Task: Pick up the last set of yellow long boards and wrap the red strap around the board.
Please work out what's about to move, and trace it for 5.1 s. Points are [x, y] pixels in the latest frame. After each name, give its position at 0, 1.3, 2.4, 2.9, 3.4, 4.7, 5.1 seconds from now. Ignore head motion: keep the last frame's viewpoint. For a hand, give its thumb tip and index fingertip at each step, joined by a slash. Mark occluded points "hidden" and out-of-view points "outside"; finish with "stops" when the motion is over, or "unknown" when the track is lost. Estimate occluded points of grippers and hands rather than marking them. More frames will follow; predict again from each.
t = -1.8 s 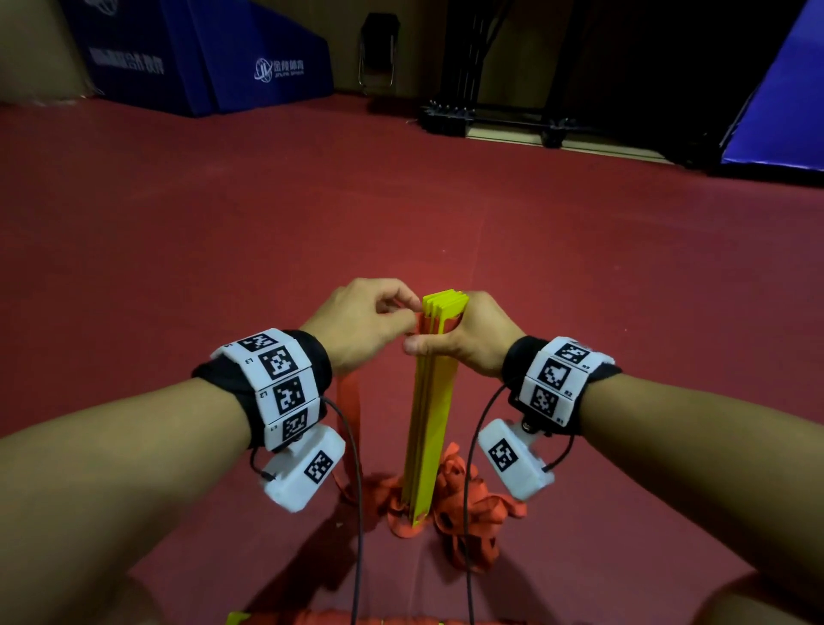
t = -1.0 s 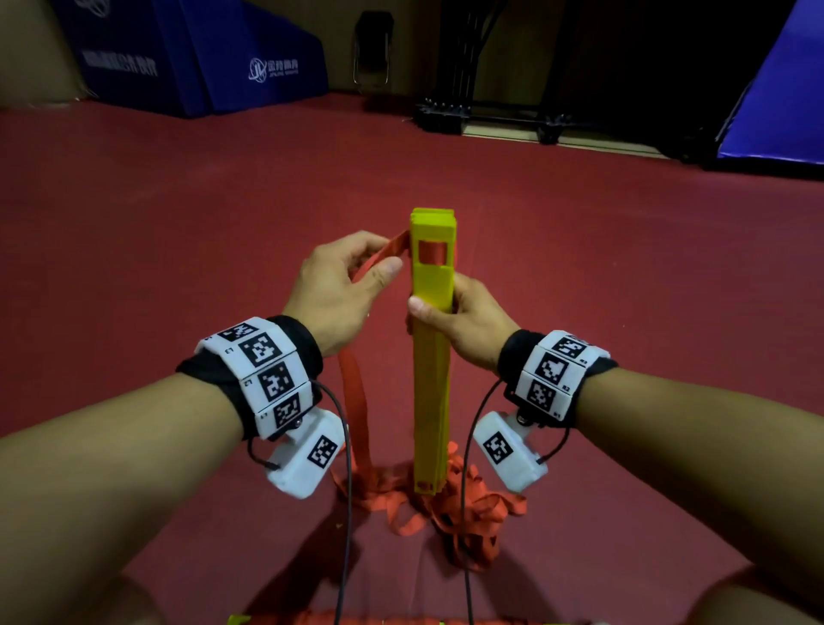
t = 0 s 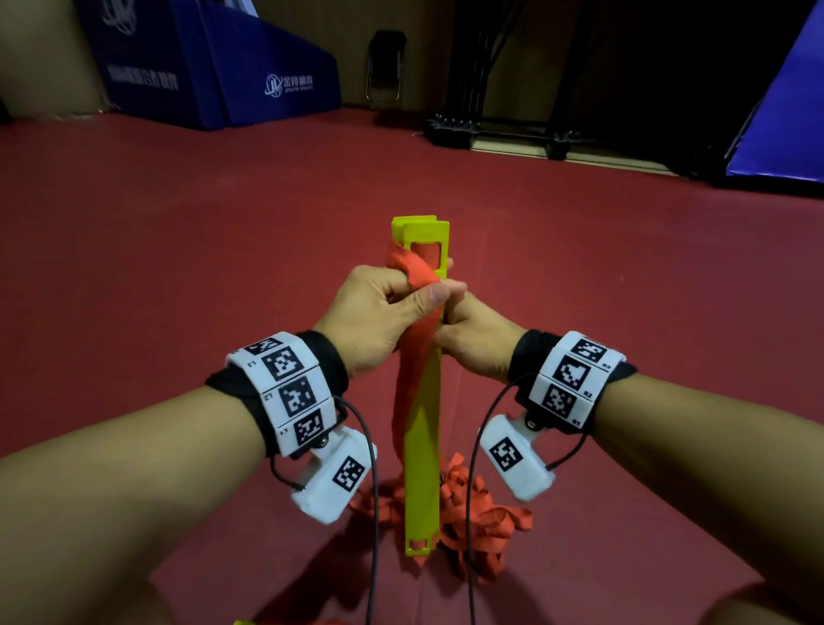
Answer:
stack of long yellow boards: [425, 387] [399, 346] [400, 323] [418, 309] [409, 300] [357, 254] [339, 245]
long red strap: [466, 509] [445, 442] [446, 436] [444, 439] [458, 450] [450, 481] [447, 478]
left hand: [447, 290]/[455, 283] [380, 230]/[392, 226] [391, 261]/[387, 253] [416, 296]/[423, 292] [424, 300]/[423, 289] [384, 265]/[387, 270] [392, 266]/[385, 266]
right hand: [409, 331]/[393, 322] [399, 320]/[400, 335] [410, 311]/[412, 338] [422, 291]/[423, 321] [417, 302]/[406, 345] [412, 309]/[414, 361] [413, 324]/[449, 360]

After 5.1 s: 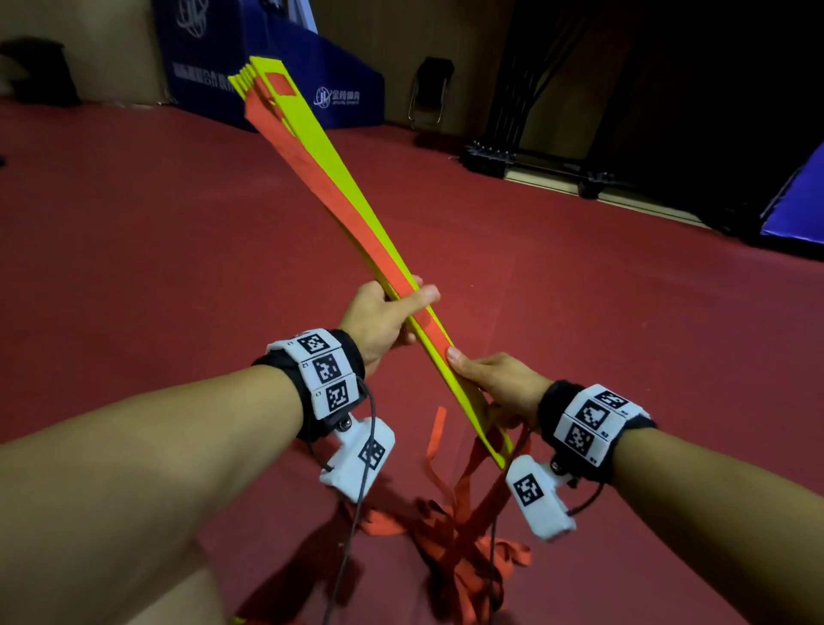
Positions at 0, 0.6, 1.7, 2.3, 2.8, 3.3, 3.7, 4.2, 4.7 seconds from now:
stack of long yellow boards: [386, 264] [353, 250] [344, 288] [399, 330] [455, 359] [406, 424] [394, 437] stops
long red strap: [463, 503] [466, 517] [479, 515] [482, 527] [480, 536] [470, 515] [473, 522] [454, 521] [465, 531]
left hand: [434, 290]/[426, 289] [403, 289]/[393, 287] [375, 287]/[375, 295] [403, 297]/[391, 322] [466, 382]/[460, 334] [458, 355]/[452, 322] [456, 360]/[438, 337] [459, 361]/[438, 336] [474, 388]/[451, 347]
right hand: [446, 347]/[476, 387] [458, 339]/[491, 391] [481, 311]/[479, 321] [489, 325]/[487, 326] [447, 339]/[463, 320] [441, 334]/[454, 314] [448, 341]/[473, 348] [455, 328]/[468, 335] [460, 311]/[466, 321]

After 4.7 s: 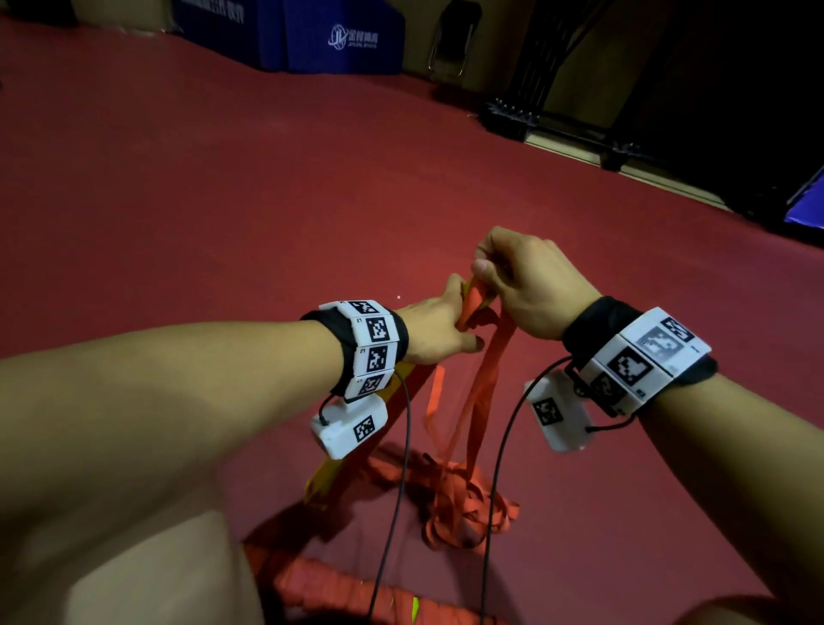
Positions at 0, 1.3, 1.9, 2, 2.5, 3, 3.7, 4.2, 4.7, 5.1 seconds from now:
stack of long yellow boards: [393, 387] [395, 378] [394, 376] [389, 380] [379, 370] [401, 374] [428, 368] [449, 358] [432, 376] [432, 360]
long red strap: [461, 477] [444, 455] [450, 454] [452, 454] [449, 454] [452, 451] [468, 452] [479, 424] [483, 418] [480, 415]
left hand: [482, 343]/[462, 300] [478, 269]/[463, 278] [475, 282]/[464, 289] [464, 278]/[459, 282] [452, 280]/[447, 285] [474, 302]/[466, 274] [480, 295]/[486, 259] [484, 258]/[475, 233] [504, 287]/[487, 241] [481, 284]/[503, 233]
right hand: [476, 260]/[481, 271] [462, 289]/[476, 270] [471, 280]/[479, 288] [487, 269]/[491, 279] [463, 281]/[466, 301] [475, 264]/[474, 288] [489, 264]/[476, 257] [494, 235]/[490, 236] [475, 245]/[491, 249] [488, 254]/[487, 273]

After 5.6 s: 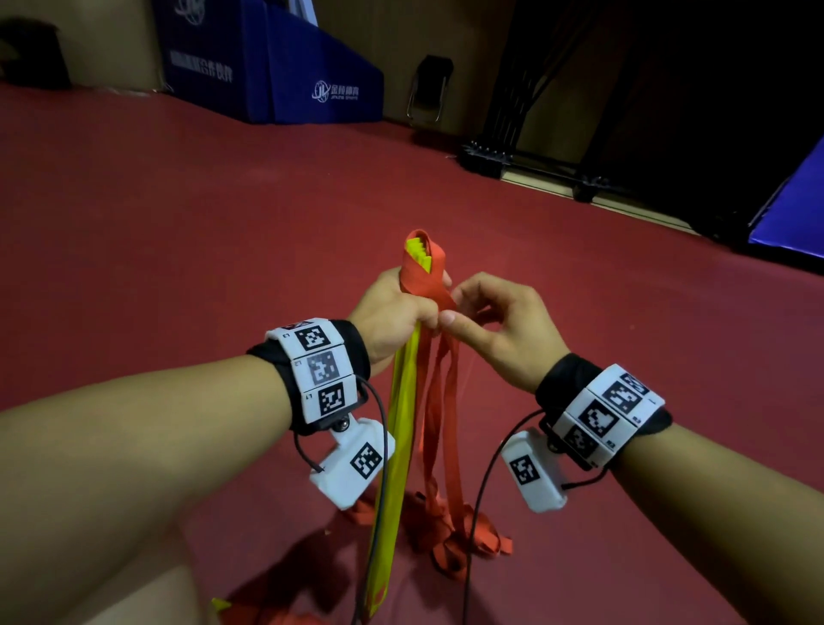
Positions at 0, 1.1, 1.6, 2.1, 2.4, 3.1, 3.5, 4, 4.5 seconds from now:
stack of long yellow boards: [402, 412] [394, 408] [407, 389] [409, 403] [439, 401] [424, 421] [409, 403] [392, 408] [403, 409]
long red strap: [448, 451] [453, 447] [476, 459] [479, 458] [482, 448] [491, 441] [475, 442] [475, 441] [466, 442]
left hand: [435, 326]/[450, 290] [432, 333]/[453, 291] [442, 332]/[455, 305] [423, 313]/[428, 283] [435, 303]/[445, 295] [462, 302]/[460, 304] [450, 297]/[457, 291] [430, 280]/[437, 277] [421, 277]/[445, 273]
right hand: [440, 310]/[452, 308] [454, 300]/[463, 326] [461, 298]/[465, 311] [451, 291]/[455, 308] [459, 290]/[462, 306] [455, 293]/[459, 309] [452, 314]/[455, 324] [460, 294]/[464, 312] [456, 295]/[455, 301]

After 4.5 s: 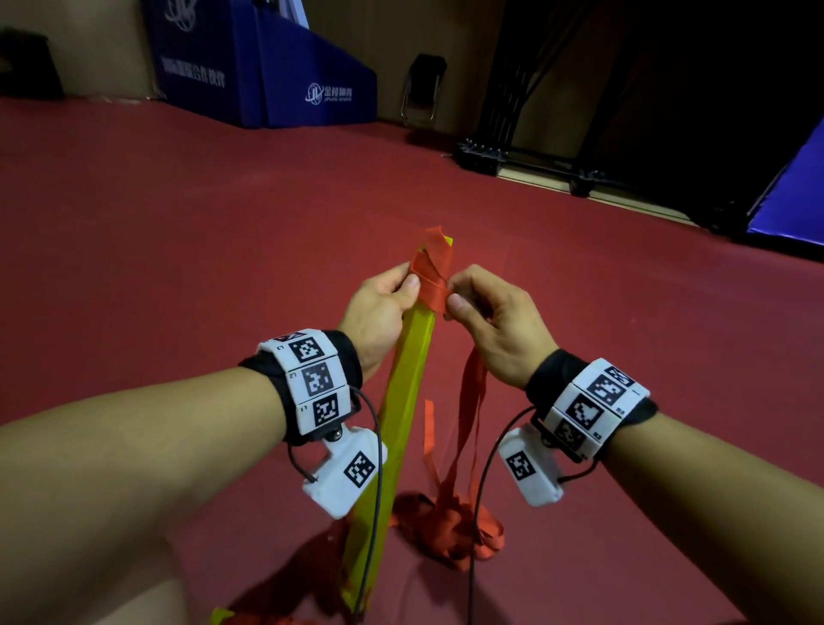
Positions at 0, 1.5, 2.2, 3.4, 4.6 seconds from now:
stack of long yellow boards: [399, 412] [403, 405] [427, 365] [436, 407] [413, 393]
left hand: [414, 278]/[438, 273] [430, 312]/[437, 280] [449, 302]/[458, 276] [457, 326]/[457, 305] [428, 315]/[419, 283]
right hand: [450, 295]/[449, 302] [464, 292]/[466, 314] [464, 280]/[459, 294] [440, 298]/[457, 315] [457, 297]/[452, 315]

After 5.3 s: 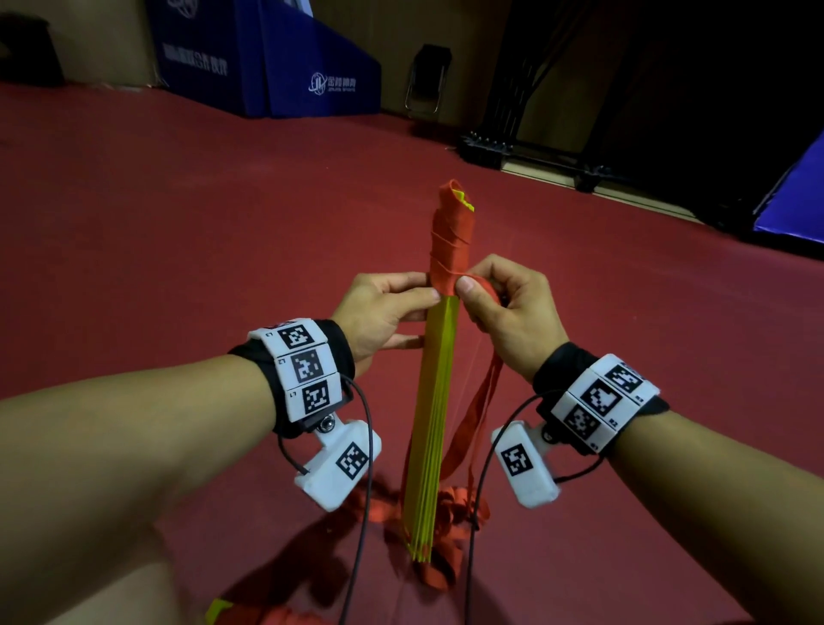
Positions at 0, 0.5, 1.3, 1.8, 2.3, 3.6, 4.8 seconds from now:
stack of long yellow boards: [435, 380] [426, 394] [403, 388] [404, 382] [427, 339] [402, 353] [420, 390]
left hand: [440, 296]/[449, 287] [462, 330]/[463, 310] [440, 319]/[442, 291] [437, 315]/[436, 287] [434, 298]/[421, 287] [426, 313]/[433, 289] [422, 299]/[435, 305]
right hand: [458, 279]/[463, 296] [450, 289]/[460, 307] [455, 294]/[462, 305] [463, 295]/[452, 304] [456, 279]/[456, 288] [438, 306]/[444, 318] [448, 271]/[449, 289]

